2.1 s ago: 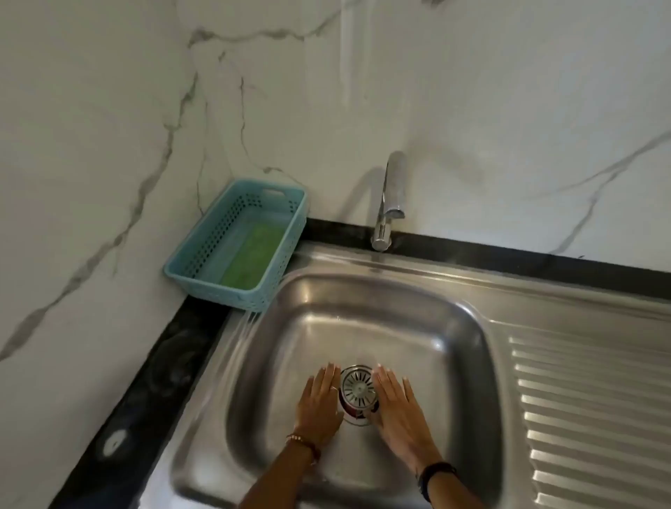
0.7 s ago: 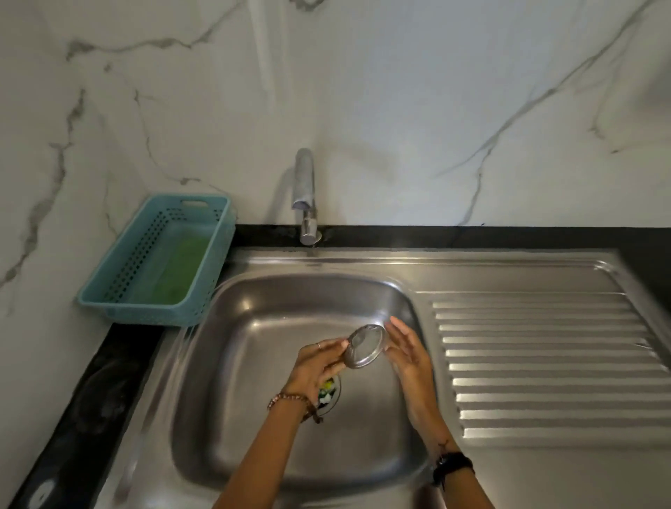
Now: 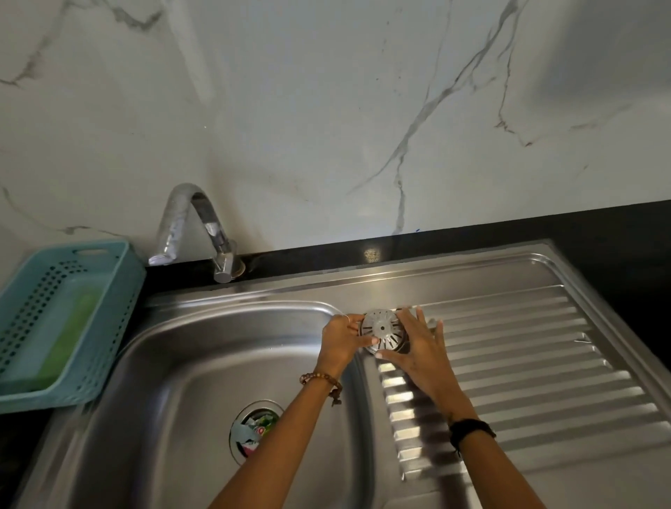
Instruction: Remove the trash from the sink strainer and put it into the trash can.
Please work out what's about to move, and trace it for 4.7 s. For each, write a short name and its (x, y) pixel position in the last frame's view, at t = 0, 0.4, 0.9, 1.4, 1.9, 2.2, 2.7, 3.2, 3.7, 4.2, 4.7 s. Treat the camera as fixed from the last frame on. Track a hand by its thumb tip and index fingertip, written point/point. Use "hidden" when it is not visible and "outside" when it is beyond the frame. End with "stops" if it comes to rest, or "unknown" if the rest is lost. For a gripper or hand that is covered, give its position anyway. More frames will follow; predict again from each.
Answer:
pale green printed wrapper: (243, 431) (243, 431) (241, 431) (239, 430) (232, 427) (202, 442) (160, 480) outside outside outside outside
pink wrapper: (250, 450) (250, 450) (250, 450) (250, 450) (255, 446) (258, 443) (231, 437) outside outside outside hidden
left hand: (376, 338)/(365, 318) (379, 334)/(369, 316) (271, 407)/(271, 407) (236, 425)/(243, 412) (225, 424)/(226, 424) (191, 455)/(195, 454) (155, 504)/(163, 506) outside outside outside outside
right hand: (374, 346)/(396, 306) (379, 344)/(402, 305) (277, 398)/(273, 394) (257, 428)/(265, 414) (258, 415)/(258, 412) (247, 441)/(256, 437) (235, 441)/(229, 452) outside outside outside outside

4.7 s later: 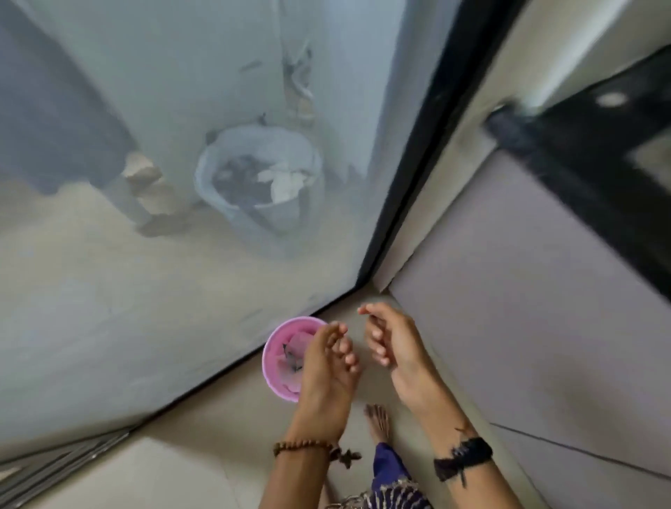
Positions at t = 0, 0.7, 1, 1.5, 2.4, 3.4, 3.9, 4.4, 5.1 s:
white barcode wrapper scrap: hidden outside outside outside (611, 226) (305, 369) (306, 368) hidden hidden
silver and orange wrapper scrap: outside outside outside outside outside (310, 358) hidden hidden hidden
left hand: (343, 327)/(346, 337) outside outside outside (586, 240)/(600, 249) (305, 376)/(300, 371) (295, 357)/(298, 361) (428, 339)/(444, 355) outside
right hand: (364, 310)/(360, 319) outside outside outside outside (315, 352)/(313, 347) (332, 346)/(326, 352) (419, 319)/(414, 320) outside

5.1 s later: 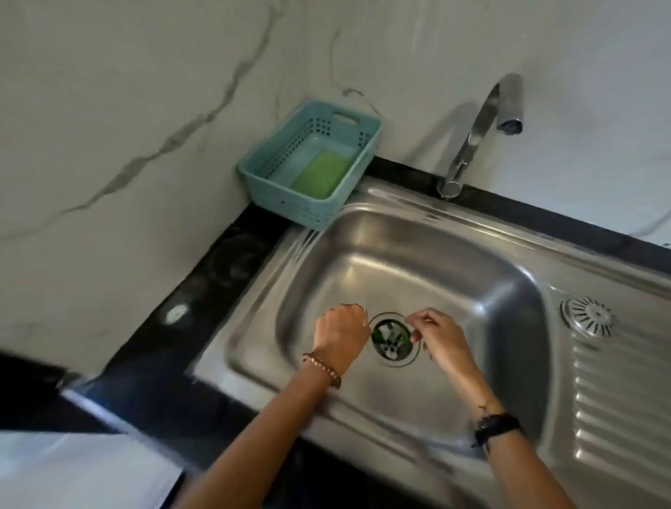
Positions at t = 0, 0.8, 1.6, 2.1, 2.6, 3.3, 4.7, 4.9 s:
orange and white wrapper scrap: hidden (380, 317) (374, 316) outside outside hidden hidden hidden
green and white wrapper scrap: hidden (408, 317) (402, 306) outside outside hidden hidden hidden
left hand: (363, 317)/(360, 323) (380, 309)/(377, 310) (370, 314)/(370, 315) outside outside outside (375, 326)/(375, 327) (374, 322)/(373, 322)
right hand: (412, 318)/(404, 324) (410, 314)/(409, 321) (400, 308)/(405, 314) outside outside outside (393, 338)/(390, 326) (404, 323)/(401, 326)

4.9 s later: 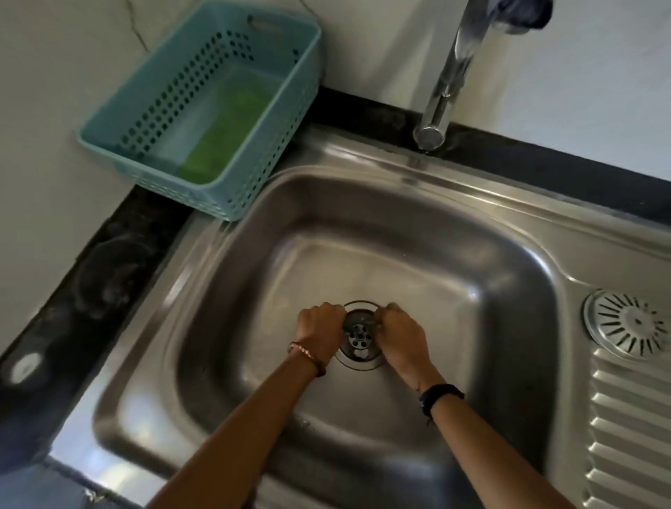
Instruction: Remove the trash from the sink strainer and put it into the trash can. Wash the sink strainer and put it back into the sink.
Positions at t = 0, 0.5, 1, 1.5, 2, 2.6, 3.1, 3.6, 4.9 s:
round steel sink strainer: (626, 324) (626, 324) (626, 324) (626, 324) (626, 324) (626, 324) (626, 324) (626, 324) (409, 259)
green wrapper scrap: (345, 330) (339, 344) outside outside outside outside hidden hidden hidden
green and silver wrapper scrap: (373, 323) (359, 345) outside outside outside hidden hidden hidden hidden
left hand: (337, 320)/(337, 317) (323, 329)/(316, 335) outside outside outside outside outside outside (398, 253)/(402, 240)
right hand: (374, 319)/(371, 320) (363, 346)/(360, 339) outside outside outside outside outside outside (482, 284)/(452, 262)

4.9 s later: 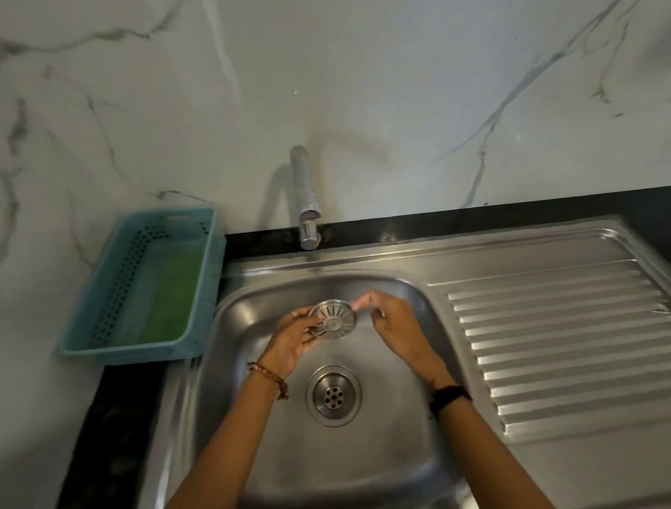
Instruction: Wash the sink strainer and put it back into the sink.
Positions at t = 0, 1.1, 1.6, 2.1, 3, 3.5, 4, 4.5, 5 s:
round steel sink strainer: (332, 319) (318, 332) (304, 317) (309, 320) (317, 328) (310, 362) (332, 345) (334, 398) (328, 391)
left hand: (323, 319)/(322, 310) (311, 332)/(311, 325) (297, 329)/(304, 331) (303, 329)/(304, 322) (311, 324)/(313, 318) (305, 353)/(307, 346) (287, 373)/(282, 347) (315, 401)/(314, 386) (303, 397)/(310, 390)
right hand: (377, 313)/(354, 309) (333, 328)/(329, 328) (323, 313)/(318, 311) (331, 319)/(329, 302) (287, 217)/(285, 241) (324, 360)/(325, 356) (348, 358)/(345, 359) (355, 396)/(354, 395) (353, 389)/(350, 382)

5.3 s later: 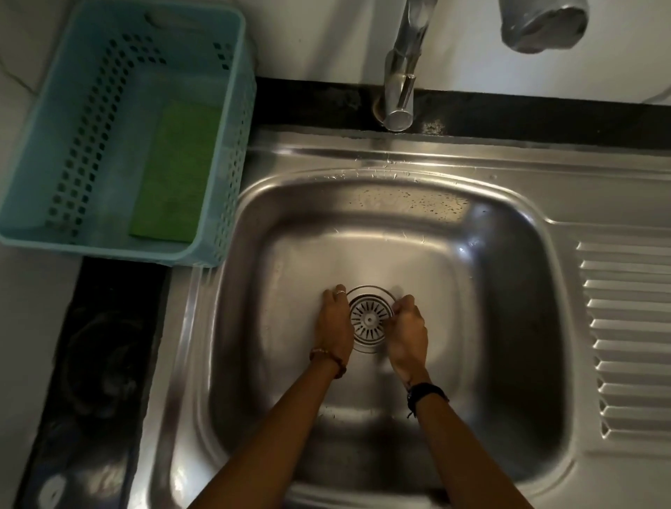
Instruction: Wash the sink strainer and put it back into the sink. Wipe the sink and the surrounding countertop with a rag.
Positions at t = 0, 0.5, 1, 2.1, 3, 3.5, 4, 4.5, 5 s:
green rag: (176, 172) (176, 172) (176, 172) (141, 111) (292, 175) (284, 202) (416, 179) (350, 165) (467, 188)
teal plastic basket: (131, 133) (131, 133) (131, 133) (132, 149) (140, 131) (143, 132) (142, 143) stops
left hand: (339, 314)/(342, 289) (361, 307)/(363, 306) (278, 301)/(287, 261) (179, 251)/(67, 167) (203, 203)/(197, 191) (208, 211)/(200, 197) (315, 231)/(324, 161) (311, 227)/(282, 148) (304, 227)/(285, 145)
right hand: (393, 318)/(396, 307) (386, 308)/(394, 312) (292, 302)/(279, 292) (147, 46)/(106, 63) (234, 198)/(218, 146) (252, 246)/(219, 198) (415, 212)/(404, 152) (337, 199)/(315, 139) (458, 221)/(456, 154)

